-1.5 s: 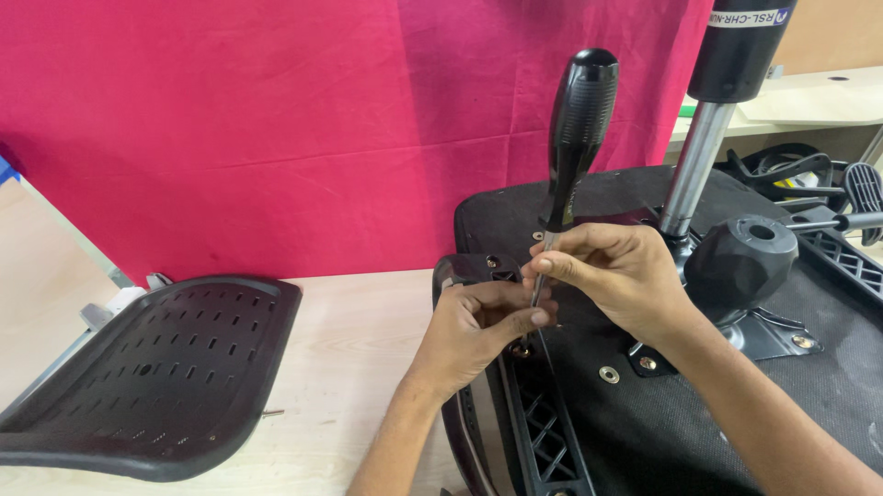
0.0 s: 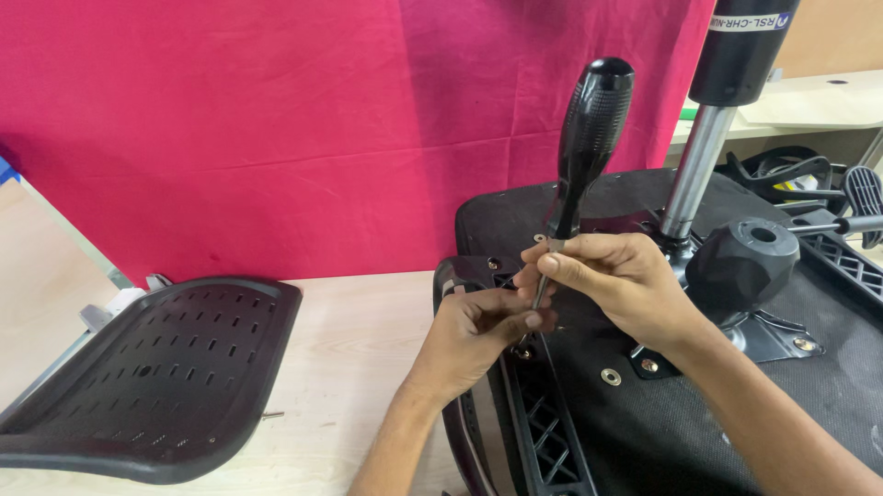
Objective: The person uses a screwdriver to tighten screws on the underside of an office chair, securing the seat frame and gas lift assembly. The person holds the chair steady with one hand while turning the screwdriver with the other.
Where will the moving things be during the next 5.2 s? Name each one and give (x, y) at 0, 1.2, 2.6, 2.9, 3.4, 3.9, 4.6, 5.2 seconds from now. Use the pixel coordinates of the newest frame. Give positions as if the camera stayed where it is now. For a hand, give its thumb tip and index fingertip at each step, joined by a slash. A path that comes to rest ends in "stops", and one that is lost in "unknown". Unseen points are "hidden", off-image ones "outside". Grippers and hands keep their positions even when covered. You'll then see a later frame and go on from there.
black-handled screwdriver: (574, 179) (565, 177) (564, 177) (555, 177) (553, 176) (573, 181) (581, 187) (579, 202)
left hand: (537, 316)/(545, 304) (534, 314)/(542, 302) (537, 321)/(546, 310) (534, 316)/(547, 306) (534, 318)/(543, 312) (535, 318)/(546, 310) (541, 358)/(488, 302) (542, 370)/(507, 377)
right hand: (551, 261)/(528, 258) (547, 262)/(533, 254) (541, 268)/(526, 264) (547, 265)/(525, 245) (543, 264)/(527, 261) (607, 183)/(530, 185) (677, 56)/(582, 85) (615, 94)/(578, 113)

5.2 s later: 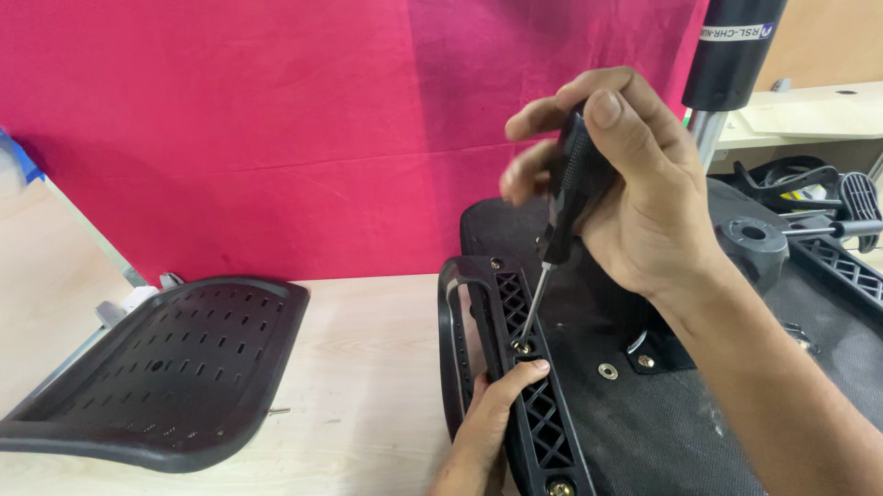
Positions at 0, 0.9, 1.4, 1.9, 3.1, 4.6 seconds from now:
black-handled screwdriver: (573, 200) (579, 201) (565, 202) (588, 235) (590, 214) (603, 214)
left hand: (543, 366)/(509, 375) (537, 368)/(507, 379) (537, 365)/(517, 375) (536, 364)/(527, 376) (540, 367)/(528, 379) (539, 356)/(514, 380)
right hand: (604, 101)/(572, 118) (613, 92)/(581, 110) (626, 111)/(552, 123) (631, 173)/(608, 182) (613, 92)/(614, 163) (624, 80)/(634, 156)

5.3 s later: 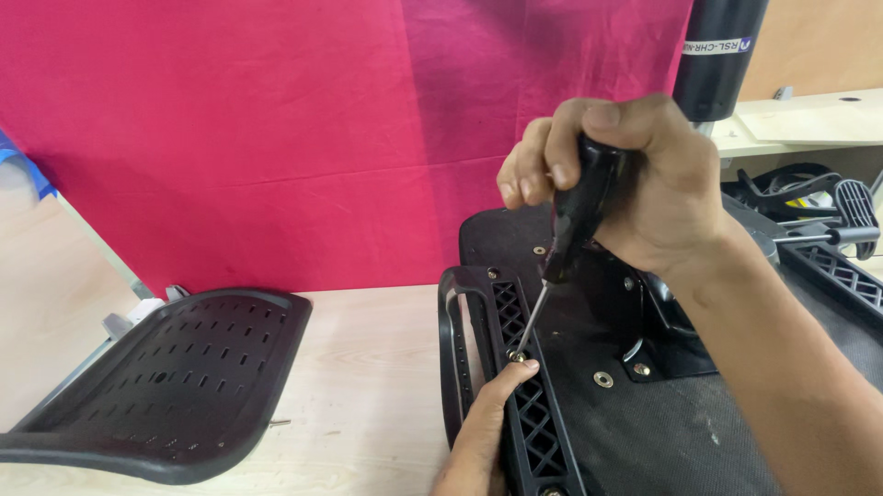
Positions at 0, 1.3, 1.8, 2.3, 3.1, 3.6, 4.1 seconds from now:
black-handled screwdriver: (574, 223) (570, 224) (568, 228) (590, 218) (600, 259) (616, 297) (610, 269)
right hand: (590, 110)/(573, 172) (587, 108)/(589, 157) (602, 98)/(574, 153) (626, 103)/(598, 159) (648, 156)/(613, 215) (644, 239)/(625, 289) (640, 190)/(647, 245)

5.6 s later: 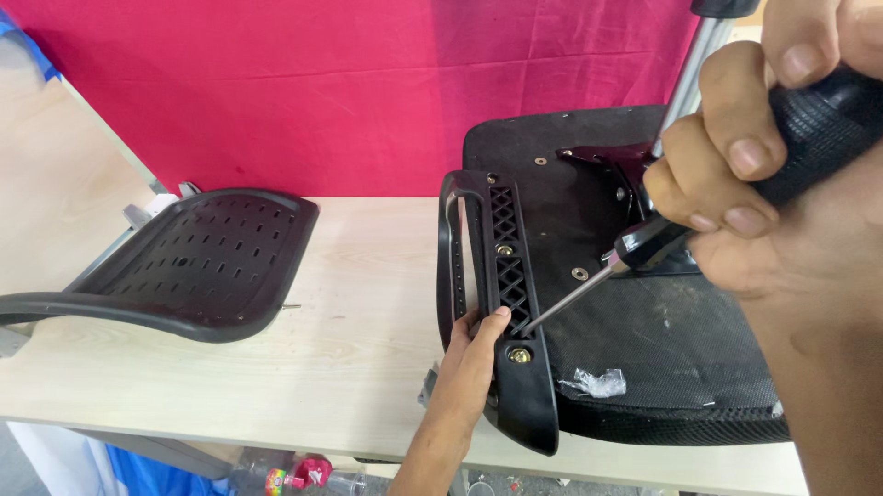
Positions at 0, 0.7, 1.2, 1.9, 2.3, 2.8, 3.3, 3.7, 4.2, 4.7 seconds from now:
black-handled screwdriver: (731, 190) (666, 229) (636, 245) (665, 240) (637, 246) (646, 223) (625, 232) (616, 223) (615, 218) (591, 219)
left hand: (503, 308)/(482, 319) (524, 315)/(495, 328) (521, 313)/(509, 325) (517, 314)/(497, 322) (521, 312)/(514, 317) (521, 311)/(494, 322) stops
right hand: (864, 31)/(806, 113) (762, 45)/(736, 111) (702, 58)/(686, 116) (781, 165)/(642, 191) (718, 153)/(626, 185) (757, 157)/(624, 206) (710, 118)/(613, 202) (685, 100)/(601, 194) (687, 99)/(605, 192) (628, 115)/(569, 199)

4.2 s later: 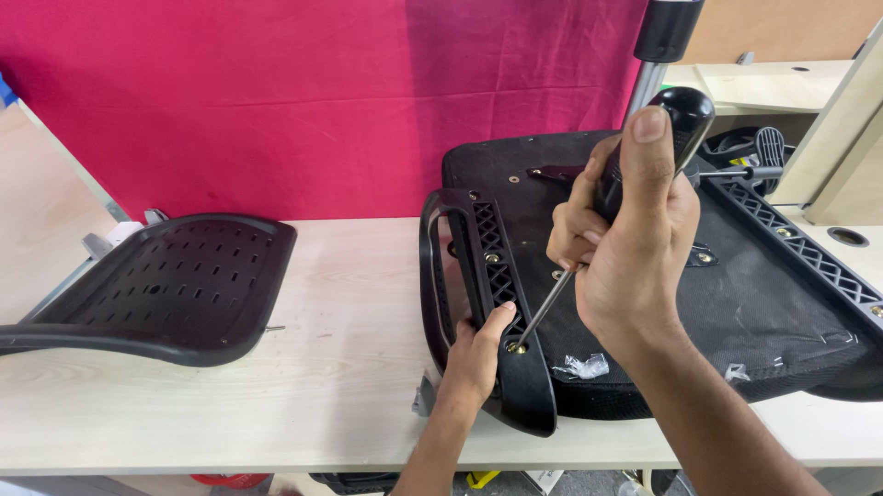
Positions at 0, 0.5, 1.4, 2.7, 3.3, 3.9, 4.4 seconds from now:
black-handled screwdriver: (610, 200) (592, 202) (609, 198) (554, 206) (613, 189) (617, 213) (590, 199)
left hand: (510, 307)/(481, 325) (511, 308)/(486, 327) (503, 296)/(498, 314) (494, 287)/(503, 298) (500, 288)/(494, 300) (497, 288)/(498, 299) (494, 284)/(504, 294)
right hand: (662, 108)/(597, 184) (622, 120)/(569, 191) (652, 104)/(589, 187) (631, 171)/(537, 213) (742, 88)/(606, 175) (744, 124)/(617, 233) (705, 118)/(555, 196)

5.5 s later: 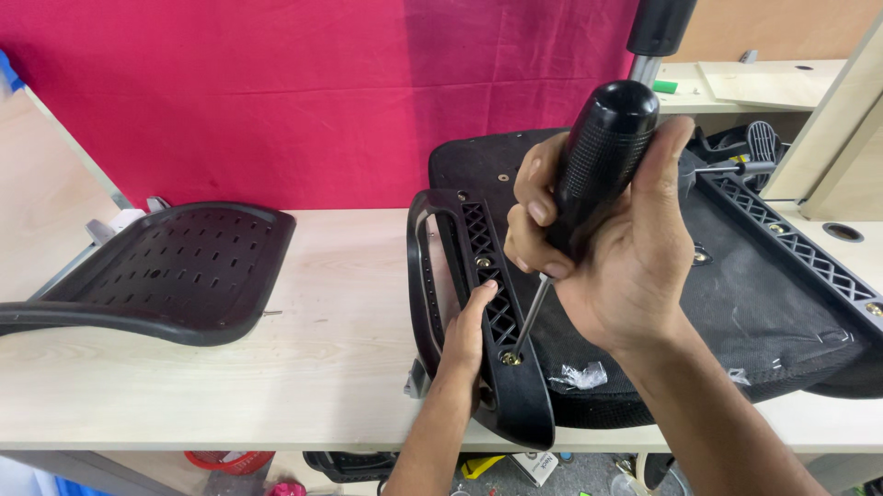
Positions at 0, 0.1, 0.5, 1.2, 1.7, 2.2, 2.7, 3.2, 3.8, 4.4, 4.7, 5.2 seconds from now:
black-handled screwdriver: (577, 204) (578, 204) (565, 192) (565, 193) (578, 193) (545, 182) (551, 178) (543, 190) (553, 182) (547, 181) (552, 187) (535, 189)
left hand: (492, 283)/(491, 298) (491, 287)/(472, 304) (513, 310)/(532, 301) (523, 319)/(533, 310) (532, 322)/(542, 316) (523, 312)/(536, 308) (526, 315)/(542, 309) (529, 320)/(529, 317) (527, 309)/(550, 317) (529, 323)/(533, 324) stops
right hand: (699, 127)/(537, 188) (705, 127)/(537, 181) (672, 134)/(543, 171) (526, 265)/(542, 212) (537, 258)/(550, 208) (535, 261)/(541, 213) (534, 264)/(535, 224) (529, 273)/(525, 236) (534, 268)/(525, 255) (537, 248)/(520, 216) (538, 243)/(547, 216) (537, 253)/(536, 221)

